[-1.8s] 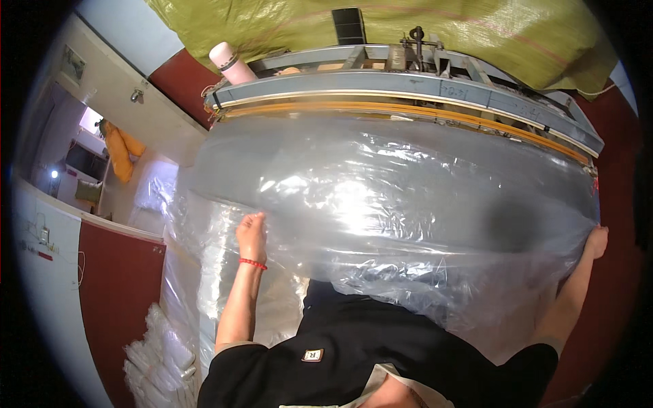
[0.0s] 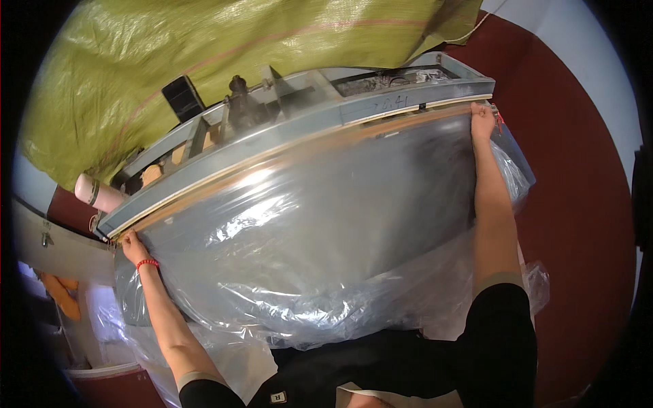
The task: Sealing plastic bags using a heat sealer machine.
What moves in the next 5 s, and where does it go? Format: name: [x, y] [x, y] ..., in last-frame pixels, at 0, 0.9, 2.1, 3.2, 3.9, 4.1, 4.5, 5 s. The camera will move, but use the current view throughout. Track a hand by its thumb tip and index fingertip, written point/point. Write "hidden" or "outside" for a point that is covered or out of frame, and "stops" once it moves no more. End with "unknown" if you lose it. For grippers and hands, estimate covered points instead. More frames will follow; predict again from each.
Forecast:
large clear plastic bag: [321, 240] [309, 256] [256, 350] [283, 270] [364, 232] [365, 234] [321, 330] [269, 321]
left hand: [130, 229]/[133, 234] [136, 253]/[134, 250] [193, 291]/[187, 290] [160, 259]/[151, 247] [463, 266]/[462, 235] [466, 302]/[472, 293] [185, 405]/[188, 393] [66, 324]/[62, 317]
right hand: [473, 103]/[475, 108] [514, 122]/[514, 125] [208, 288]/[201, 282] [521, 147]/[524, 145] [511, 141]/[511, 146] [509, 142]/[510, 147] [509, 142]/[510, 142] [504, 135]/[506, 138]

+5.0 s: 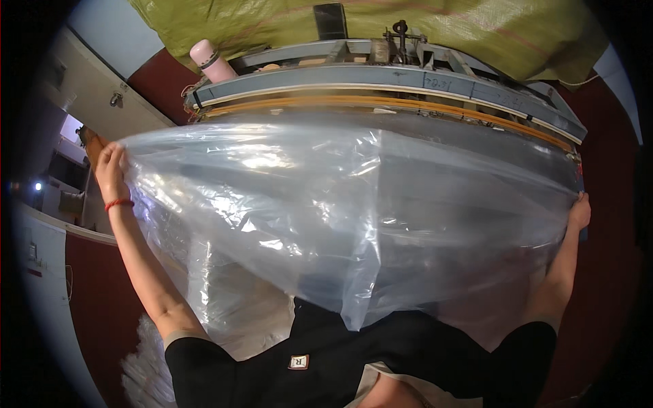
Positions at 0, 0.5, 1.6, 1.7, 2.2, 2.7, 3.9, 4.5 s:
large clear plastic bag: [352, 219] [378, 212] [416, 200] [410, 195] [411, 188] [393, 189] [388, 220] [360, 202]
left hand: [118, 149]/[117, 142] [244, 155]/[244, 138] [250, 100]/[254, 105] [246, 111]/[249, 116] [241, 107]/[242, 113] [243, 111]/[243, 110] [323, 266]/[324, 266] [189, 105]/[187, 108]
right hand: [582, 192]/[583, 196] [587, 197]/[587, 203] [597, 180]/[594, 183] [578, 160]/[575, 162] [568, 150]/[568, 155] [564, 119]/[569, 120] [568, 198]/[571, 205] [568, 201]/[571, 207]

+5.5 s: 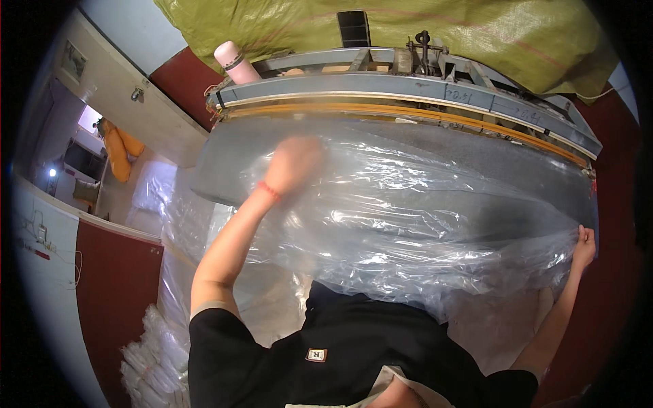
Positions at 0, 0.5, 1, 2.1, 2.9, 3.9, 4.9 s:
large clear plastic bag: [403, 219] [412, 220] [416, 206] [400, 200] [372, 245] [375, 234] [454, 226]
left hand: [323, 165]/[322, 145] [320, 129]/[316, 126] [276, 105]/[284, 115] [256, 125]/[251, 121] [341, 197]/[351, 191] [188, 195]/[186, 191] [341, 148]/[349, 146]
right hand: [583, 225]/[584, 232] [583, 225]/[584, 231] [593, 197]/[590, 198] [558, 160]/[560, 163] [350, 156]/[347, 143] [608, 190]/[606, 188] [592, 212]/[592, 219]

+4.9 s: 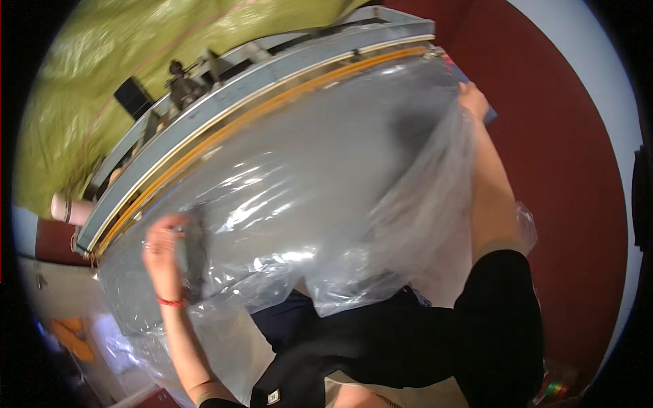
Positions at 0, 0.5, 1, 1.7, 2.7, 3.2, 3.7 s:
large clear plastic bag: [321, 209] [331, 201] [324, 227] [226, 263] [276, 235] [285, 228] [275, 206]
left hand: [169, 230]/[177, 219] [410, 242]/[408, 225] [274, 295]/[277, 278] unknown
right hand: [463, 85]/[469, 90] [462, 85]/[466, 90] [455, 83]/[459, 87] [461, 81]/[464, 85] [497, 81]/[495, 78] [493, 68]/[485, 70] [408, 50]/[411, 56]

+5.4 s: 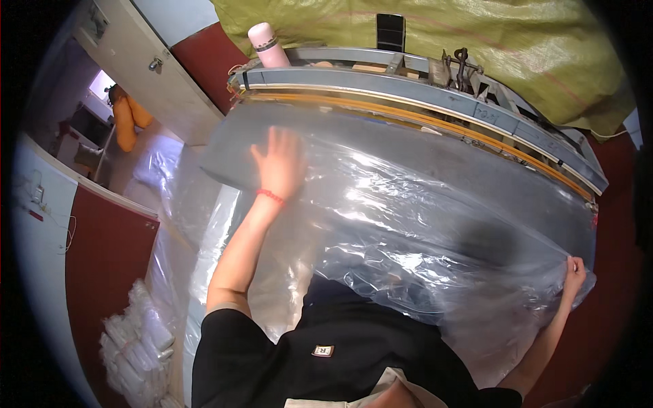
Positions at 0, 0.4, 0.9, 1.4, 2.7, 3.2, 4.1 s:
large clear plastic bag: [408, 235] [419, 247] [410, 241] [428, 255] [429, 212] [434, 206] [462, 272]
left hand: [307, 163]/[294, 135] [347, 218]/[359, 190] [299, 154]/[297, 132] [355, 225]/[361, 193] [278, 99]/[280, 103] [273, 97]/[271, 99] [261, 225]/[263, 224]
right hand: [572, 258]/[572, 263] [580, 276]/[580, 279] [579, 282]/[578, 286] [585, 299]/[583, 301] [581, 193]/[579, 195] [585, 194]/[584, 195] [544, 303]/[546, 303]

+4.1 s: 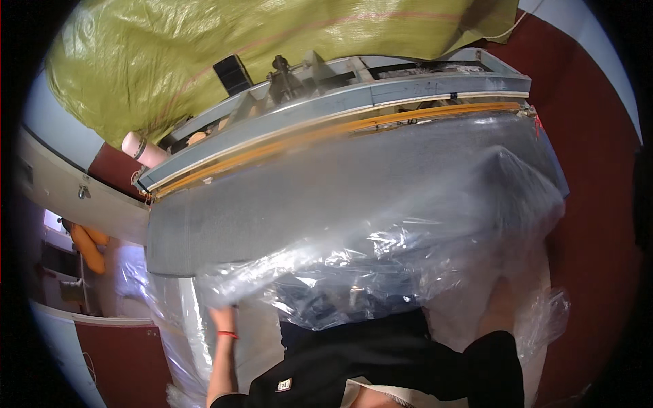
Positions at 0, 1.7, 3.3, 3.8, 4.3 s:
large clear plastic bag: [408, 260] [506, 316] [502, 317] [516, 335] [472, 338]
left hand: [222, 298]/[223, 296] [306, 280]/[306, 274] [319, 290]/[322, 283] [310, 296]/[311, 290] [307, 302]/[314, 291]
right hand: [521, 241]/[525, 237] [566, 301]/[565, 298] [469, 277]/[475, 271] unknown

